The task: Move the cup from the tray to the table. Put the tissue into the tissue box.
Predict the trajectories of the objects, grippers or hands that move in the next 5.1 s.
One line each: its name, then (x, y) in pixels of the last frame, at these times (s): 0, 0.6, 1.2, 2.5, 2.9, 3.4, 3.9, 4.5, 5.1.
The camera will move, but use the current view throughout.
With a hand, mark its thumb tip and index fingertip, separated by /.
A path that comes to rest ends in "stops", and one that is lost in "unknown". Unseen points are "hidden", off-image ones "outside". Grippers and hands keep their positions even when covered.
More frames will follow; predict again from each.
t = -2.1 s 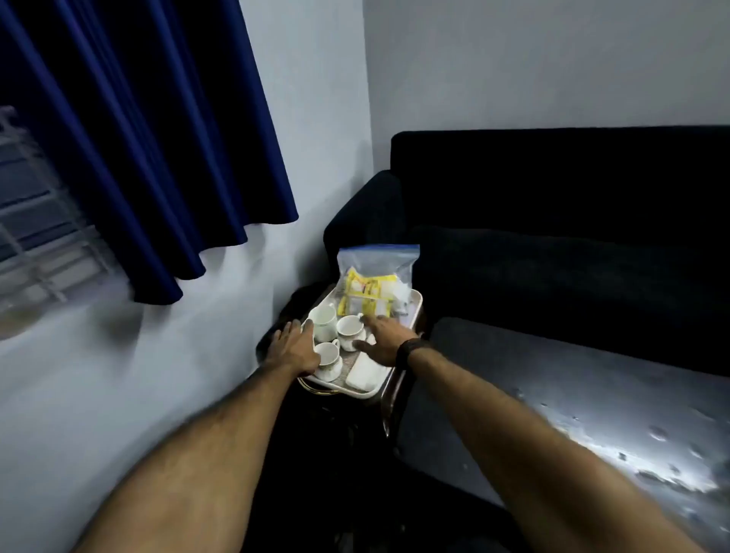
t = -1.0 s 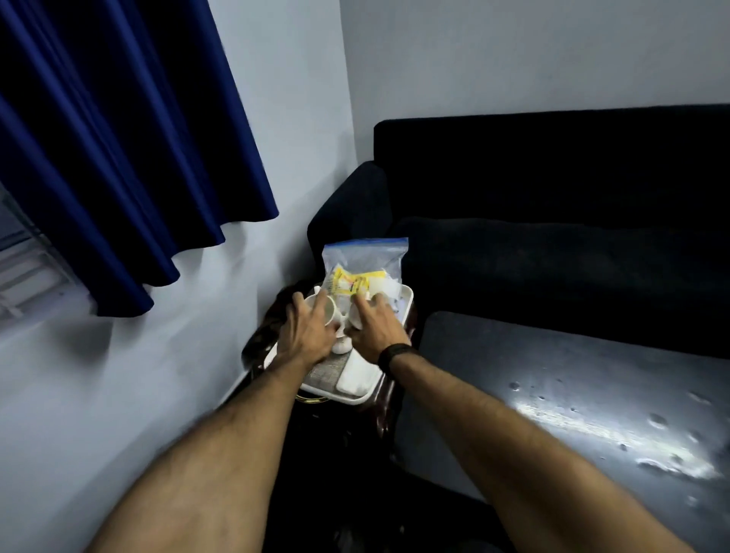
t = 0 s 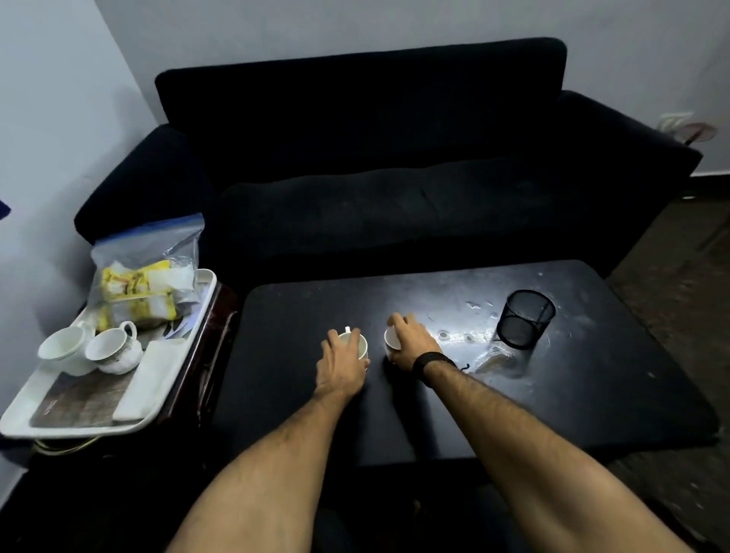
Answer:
plain white mug: (67, 350) (67, 350) (67, 350) (78, 332) (216, 288) (338, 289) (357, 306) (351, 311) (351, 311)
patterned white teacup: (114, 350) (114, 350) (114, 350) (120, 320) (290, 261) (391, 277) (387, 305) stops
left hand: (367, 359)/(355, 329) (375, 354)/(352, 321) (187, 355)/(162, 334) (87, 347)/(57, 311) (219, 299)/(198, 265) (343, 300)/(344, 276) (363, 317)/(363, 294) (363, 297)/(342, 270) (188, 347)/(166, 335)
right hand: (389, 347)/(392, 327) (395, 355)/(396, 317) (235, 353)/(239, 316) (116, 345)/(118, 307) (277, 271)/(289, 242) (385, 287)/(391, 264) (383, 311)/(383, 294) (371, 301)/(379, 269) (255, 325)/(260, 295)

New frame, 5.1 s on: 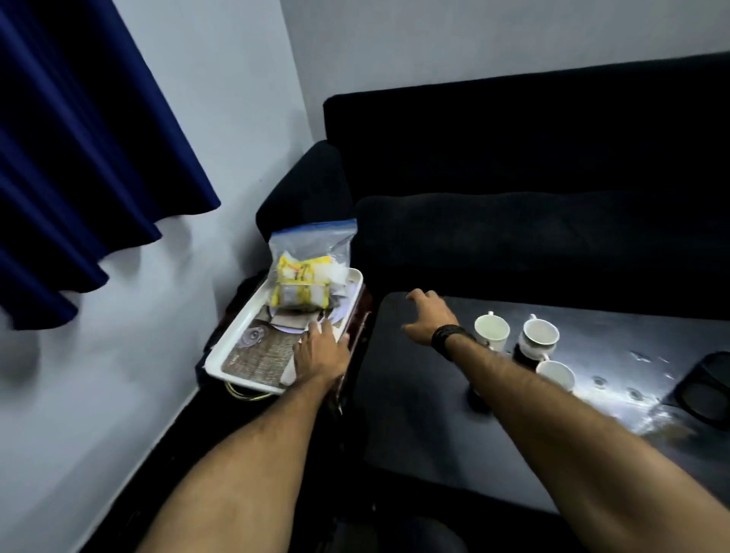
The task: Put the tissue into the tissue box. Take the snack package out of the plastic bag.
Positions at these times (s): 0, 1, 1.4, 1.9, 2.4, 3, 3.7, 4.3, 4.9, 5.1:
folded white tissues: (291, 369) (334, 304) (426, 303) (679, 311) outside outside outside stops
left hand: (345, 335)/(326, 321) (340, 326)/(339, 328) (395, 299)/(389, 299) (568, 357)/(560, 343) (631, 385)/(623, 357) (615, 384)/(610, 354) (504, 342)/(493, 310) (329, 340)/(303, 316) (324, 348)/(301, 329) (324, 348)/(302, 329)
right hand: (404, 329)/(409, 300) (341, 322)/(345, 328) (447, 317)/(450, 310) (719, 310)/(718, 300) outside outside (549, 327)/(565, 283) (354, 325)/(367, 293) (316, 276)/(352, 268) (310, 255)/(348, 265)

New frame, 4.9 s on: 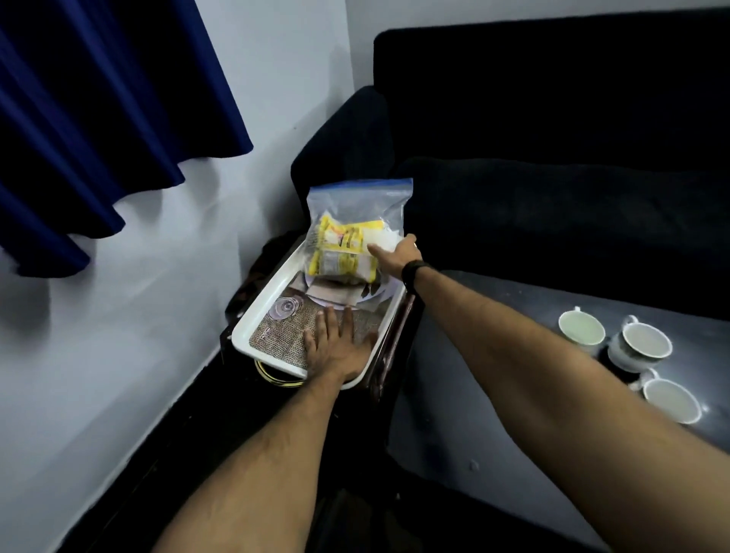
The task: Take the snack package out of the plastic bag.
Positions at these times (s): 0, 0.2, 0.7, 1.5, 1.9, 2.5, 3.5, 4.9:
clear zip bag with blue seal: (356, 229) (358, 233) (401, 192) (469, 347) (470, 350) (487, 365) (483, 362) (484, 369)
yellow snack packet: (346, 241) (344, 241) (383, 216) (457, 365) (459, 369) (476, 391) (473, 387) (467, 397)
left hand: (371, 330)/(344, 304) (371, 330)/(344, 304) (373, 330)/(342, 303) (545, 277)/(478, 306) (512, 321)/(494, 324) (534, 321)/(542, 333) (514, 326)/(511, 351) (505, 360)/(491, 386)
right hand: (368, 244)/(409, 238) (363, 216)/(402, 233) (425, 175)/(422, 176) (491, 384)/(492, 375) (546, 354)/(537, 334) (548, 351)/(540, 341) (546, 332)/(541, 331) (545, 352)/(550, 334)

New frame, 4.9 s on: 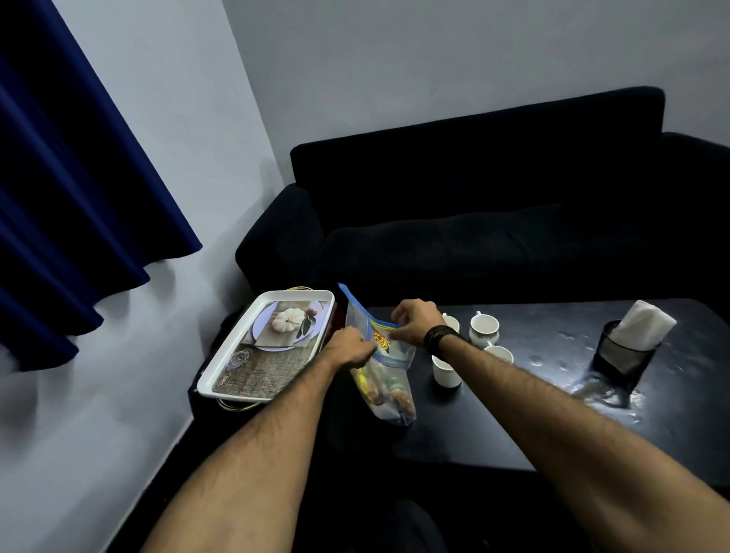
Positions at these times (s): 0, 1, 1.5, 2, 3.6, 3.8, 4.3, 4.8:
clear zip bag with blue seal: (381, 365) (378, 361) (379, 358) (387, 358) (417, 362) (414, 360) (405, 351) (385, 346)
yellow snack packet: (365, 382) (360, 375) (365, 377) (367, 379) (389, 350) (392, 347) (394, 331) (406, 313)
brown and cream snack packet: (386, 344) (379, 344) (384, 343) hidden hidden hidden (375, 383) (367, 375)
left hand: (371, 346)/(363, 362) (348, 317)/(336, 321) (352, 330)/(341, 329) (360, 339)/(355, 324) (379, 383)/(378, 373) (369, 362)/(385, 374) (345, 348)/(350, 354) (358, 359)/(362, 367)
right hand: (390, 335)/(394, 325) (391, 310)/(394, 315) (396, 331)/(412, 305) (423, 315)/(413, 289) (396, 337)/(393, 365) (399, 365)/(395, 356) (403, 357)/(395, 348) (406, 327)/(405, 313)

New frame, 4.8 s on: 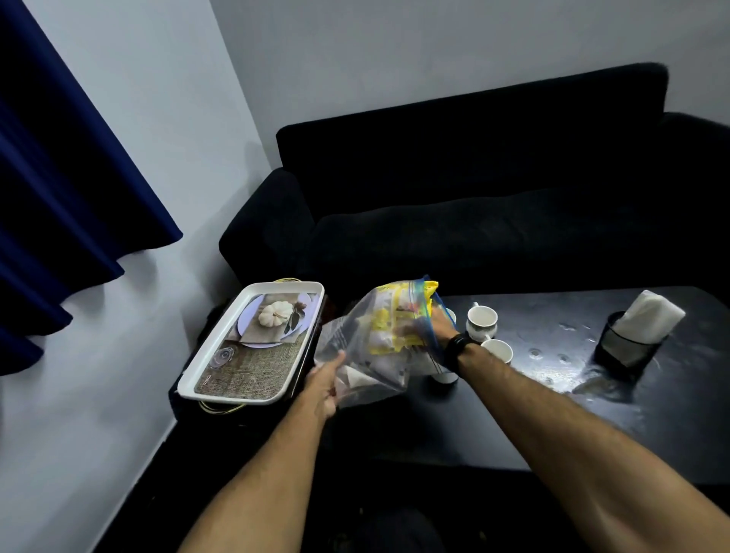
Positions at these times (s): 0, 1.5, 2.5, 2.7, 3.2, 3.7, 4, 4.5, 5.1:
clear zip bag with blue seal: (379, 343) (381, 382) (321, 348) (327, 348) (361, 344) (304, 343) (315, 336) (335, 340) (403, 301)
yellow snack packet: (401, 312) (417, 319) (389, 355) (384, 349) stops
silver-white snack packet: hidden (416, 359) (416, 393) stops
brown and cream snack packet: (359, 374) (366, 362) (309, 334) (318, 334) (353, 316) (419, 311) (398, 345) hidden hidden
left hand: (350, 357)/(354, 366) (363, 372)/(349, 376) (299, 351)/(292, 360) (308, 352)/(301, 361) (333, 328)/(336, 344) (266, 347)/(280, 357) (279, 341)/(293, 350) (300, 340)/(313, 348) (445, 349)/(416, 312)
right hand: (401, 324)/(400, 309) (414, 338)/(412, 322) (391, 355)/(406, 334) (387, 322)/(401, 309) (349, 333)/(352, 337) (414, 326)/(439, 310) (402, 351)/(416, 329) (407, 340)/(423, 330) (414, 324)/(400, 323)

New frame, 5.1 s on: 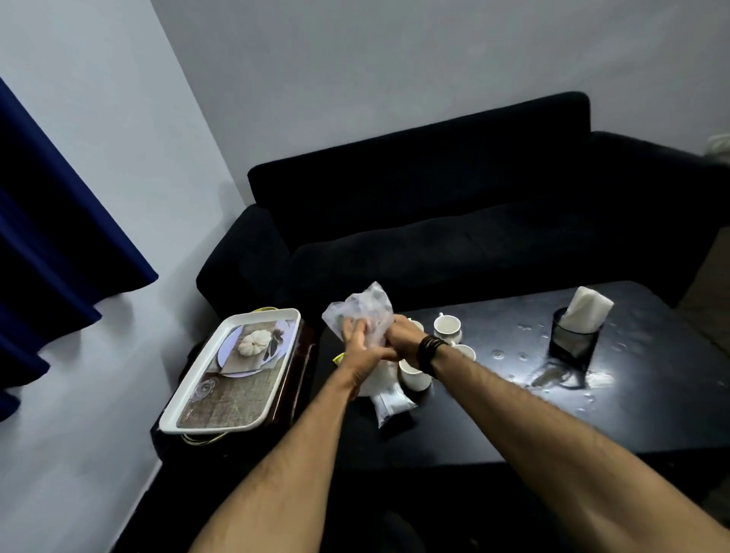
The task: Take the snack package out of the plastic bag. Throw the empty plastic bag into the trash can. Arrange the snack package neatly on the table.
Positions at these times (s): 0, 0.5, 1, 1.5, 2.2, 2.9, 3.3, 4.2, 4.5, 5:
clear zip bag with blue seal: (363, 314) (439, 322) (594, 346) outside outside outside hidden hidden hidden hidden
yellow snack packet: (340, 359) (340, 359) (340, 359) (340, 359) (340, 359) (340, 359) (340, 359) (340, 359) (355, 358) (352, 352)
brown and cream snack packet: hidden hidden (387, 358) (387, 358) (387, 358) (387, 358) (387, 358) (365, 365) (370, 342) (386, 329)
left hand: (405, 353)/(380, 323) (435, 329)/(433, 326) (573, 380)/(550, 347) (729, 508)/(711, 455) outside/(707, 530) outside/(722, 453) (514, 382)/(497, 358) (363, 403)/(347, 372) (371, 385)/(353, 355) (347, 372)/(348, 352)
right hand: (379, 335)/(366, 335) (435, 297)/(443, 291) (582, 355)/(575, 326) outside outside outside (569, 347)/(564, 321) (363, 388)/(369, 353) (378, 353)/(375, 333) (386, 330)/(389, 324)

